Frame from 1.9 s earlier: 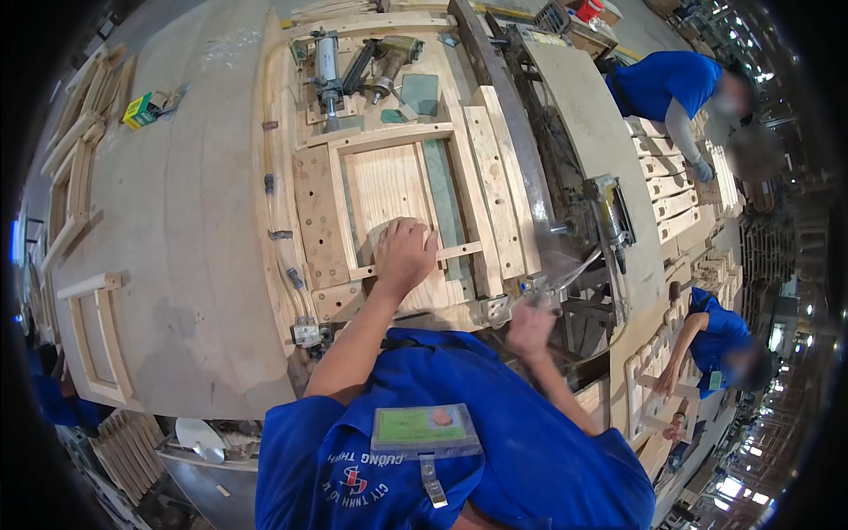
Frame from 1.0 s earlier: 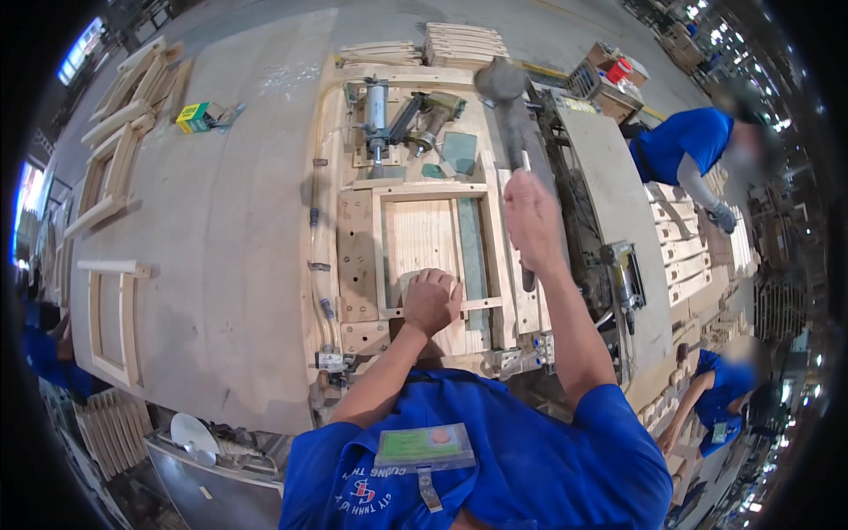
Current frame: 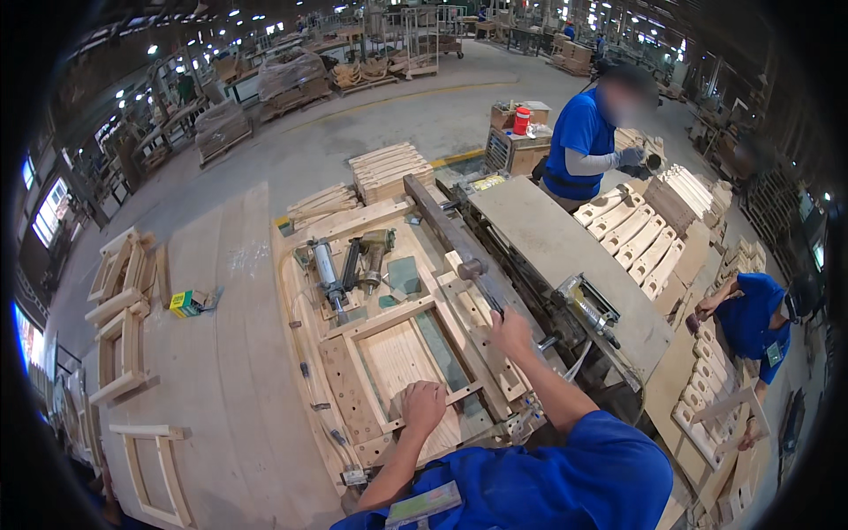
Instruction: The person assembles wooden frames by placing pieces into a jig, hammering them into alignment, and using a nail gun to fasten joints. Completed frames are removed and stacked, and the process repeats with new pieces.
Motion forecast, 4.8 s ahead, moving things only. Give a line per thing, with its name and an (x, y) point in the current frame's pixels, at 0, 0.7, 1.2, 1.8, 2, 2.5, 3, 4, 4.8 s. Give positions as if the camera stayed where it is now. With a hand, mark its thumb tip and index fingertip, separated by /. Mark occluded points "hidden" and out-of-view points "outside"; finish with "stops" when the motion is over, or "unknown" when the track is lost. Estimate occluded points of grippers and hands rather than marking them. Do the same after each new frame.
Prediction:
gray and yellow pneumatic nail gun: (590, 306) (588, 300) (573, 298) (531, 371) (523, 380) (517, 386) (499, 342) (431, 296) (364, 319)
left hand: (446, 386)/(440, 388) (470, 391)/(457, 391) (471, 390)/(450, 398) (517, 400)/(508, 411) (515, 399)/(509, 418) (511, 407)/(507, 424) (494, 369)/(493, 384) (447, 319)/(446, 326) (392, 322)/(398, 324)
right hand: (492, 311)/(502, 316) (572, 309)/(583, 287) (570, 304)/(579, 282) (518, 379)/(520, 377) (508, 390)/(515, 384) (503, 395)/(511, 387) (479, 349)/(486, 344) (420, 307)/(424, 303) (362, 334)/(356, 316)

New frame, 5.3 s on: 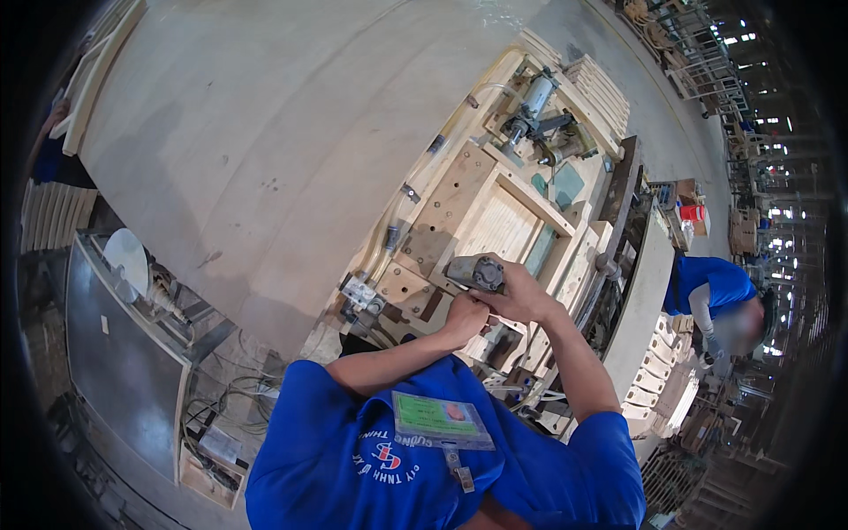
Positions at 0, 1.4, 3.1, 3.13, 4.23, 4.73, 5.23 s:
gray and yellow pneumatic nail gun: (477, 274) (616, 356) (609, 386) stops
light wooden frame: (510, 252) (510, 252) (516, 258) (515, 257) (458, 158) (281, 157) (305, 144)
left hand: (491, 297)/(497, 303) (389, 261)/(394, 258) (475, 313)/(477, 297) (475, 313)/(477, 296) (367, 129)/(360, 138) (195, 147)/(207, 170) (325, 127)/(296, 119)
right hand: (476, 296)/(472, 265) (607, 365)/(626, 351) (522, 394)/(519, 389) (523, 394)/(521, 389) (543, 367)/(539, 364) (527, 348)/(528, 340) (513, 352)/(516, 342)

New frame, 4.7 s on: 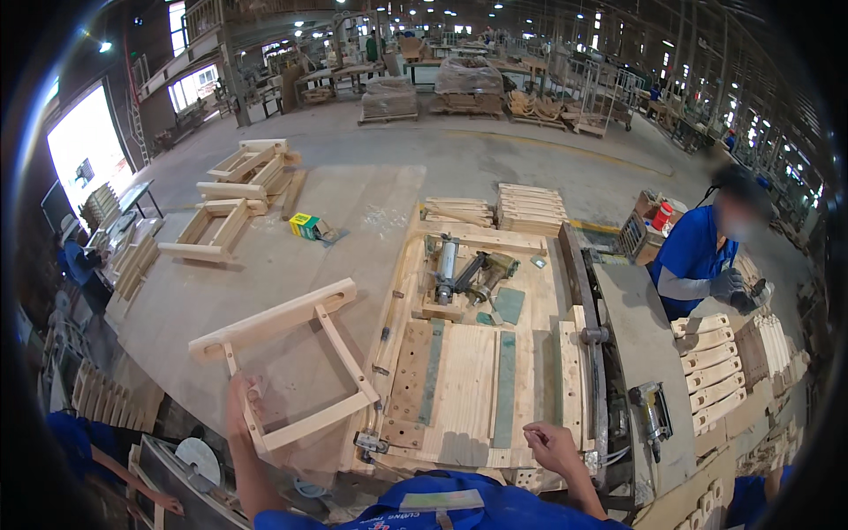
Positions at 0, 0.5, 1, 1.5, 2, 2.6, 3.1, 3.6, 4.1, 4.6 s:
light wooden frame: (289, 368) (300, 360) (274, 366) (169, 323) stops
left hand: (239, 369)/(249, 382) (310, 347)/(294, 348) (318, 375)/(304, 354) (250, 340)/(237, 330) (279, 344)/(270, 339) (280, 348)/(268, 341) (398, 408)/(391, 398) (541, 483)/(541, 473) (531, 498)/(534, 489) (533, 519)/(535, 509)
right hand: (527, 436)/(528, 430) (517, 445)/(519, 437) (517, 448)/(518, 441) (515, 450)/(516, 443) (496, 465)/(498, 457) (490, 497)/(495, 488) (527, 529)/(534, 519) outside outside outside

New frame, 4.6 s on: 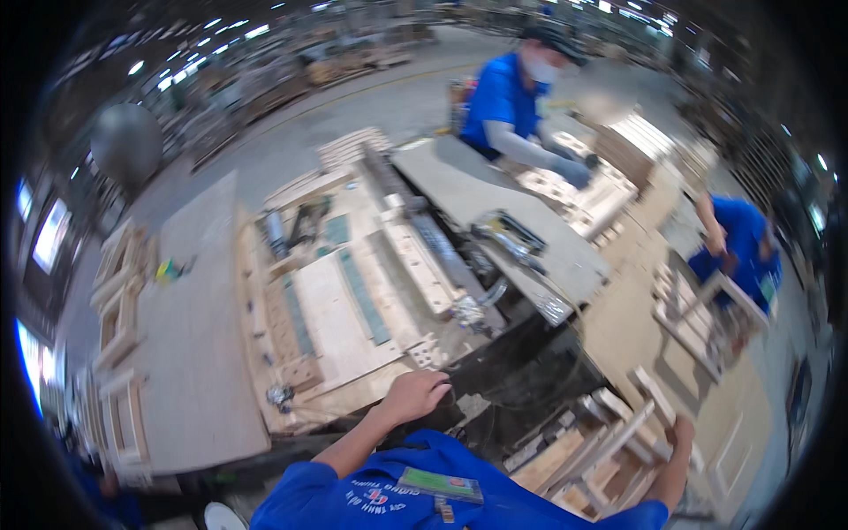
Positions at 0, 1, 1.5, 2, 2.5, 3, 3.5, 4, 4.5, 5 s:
dark-headed mallet: (432, 232) (432, 232) (432, 232) (432, 232) (432, 232) (432, 232) (432, 232) (432, 232) (411, 238) (407, 201)
light wooden frame: (625, 450) (484, 278) (345, 271) (339, 292) (340, 295) (330, 294) (319, 287) (335, 293) stops
left hand: (449, 387)/(448, 378) (366, 331)/(366, 314) (368, 329)/(361, 321) (355, 339)/(349, 336) (353, 341)/(347, 337) (342, 350)/(333, 339) (344, 325)/(338, 316) (356, 318)/(354, 316) stops
right hand: (669, 428)/(675, 419) (551, 254)/(560, 225) (396, 246)/(410, 227) (379, 272)/(391, 260) (380, 276)/(389, 263) (370, 337)/(365, 324) (403, 319)/(399, 298) (458, 300)/(466, 278) (415, 260)/(423, 249) (402, 248)/(403, 261)

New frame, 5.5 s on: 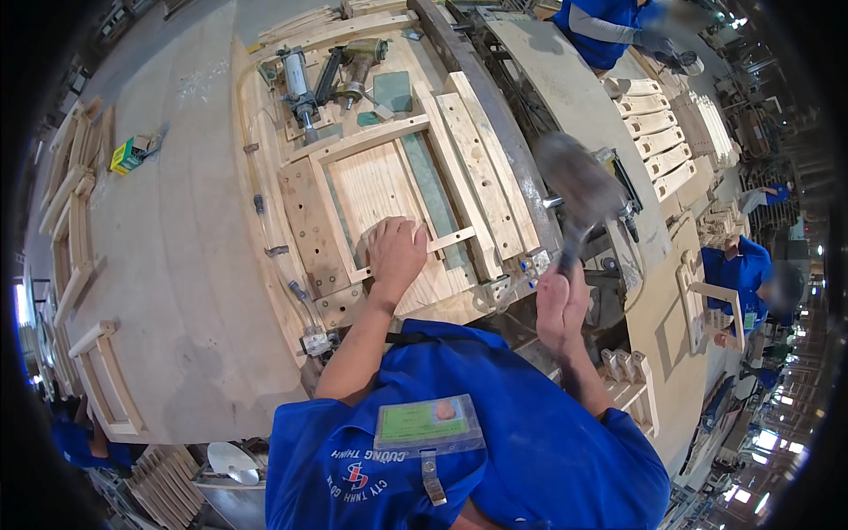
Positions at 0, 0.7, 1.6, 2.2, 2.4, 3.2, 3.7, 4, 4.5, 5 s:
dark-headed mallet: (576, 225) (551, 59) (478, 118) (507, 132) stops
gray and yellow pneumatic nail gun: (620, 183) (620, 183) (620, 183) (620, 183) (613, 186) (593, 223) (518, 254) (508, 252) (494, 172) (464, 120)
light wooden frame: (395, 196) (395, 194) (416, 194) (401, 194) (407, 195) (398, 195) stops
left hand: (425, 230)/(416, 223) (430, 228)/(419, 221) (455, 236)/(448, 233) (458, 247)/(445, 235) (459, 246)/(442, 234) (471, 245)/(468, 236) (512, 274)/(500, 287) (500, 275)/(496, 287) (490, 202)/(483, 220) (465, 152)/(463, 166)
right hand: (543, 279)/(537, 277) (512, 111)/(507, 125) (477, 152)/(482, 158) (531, 168)/(543, 159) (596, 184)/(613, 173) (583, 243)/(595, 226) (511, 257)/(516, 247) (496, 250)/(506, 242) (482, 172)/(488, 166) (449, 119)/(458, 115)

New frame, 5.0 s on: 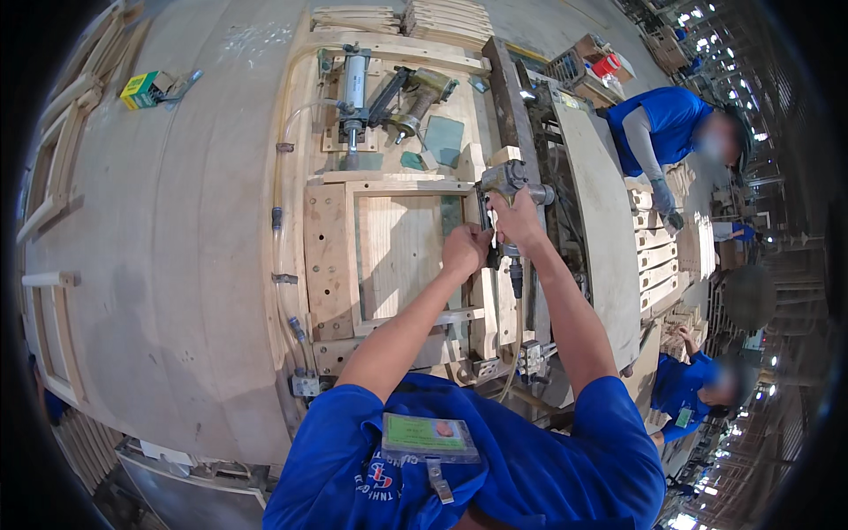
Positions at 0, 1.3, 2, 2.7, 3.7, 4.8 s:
gray and yellow pneumatic nail gun: (501, 196) (359, 186) (368, 335) (380, 340) (624, 305) (629, 321)
light wooden frame: (417, 256) (417, 256) (417, 256) (417, 256) (423, 260) (469, 220)
left hand: (491, 229)/(484, 239) (413, 196)/(416, 200) (425, 307)/(433, 304) (435, 320)/(443, 321) (428, 337)/(419, 321) (471, 271)/(446, 253)
right hand: (490, 195)/(498, 191) (384, 199)/(380, 165) (398, 333)/(378, 308) (410, 334)/(398, 307) (591, 304)/(612, 287) (566, 338)/(561, 335)

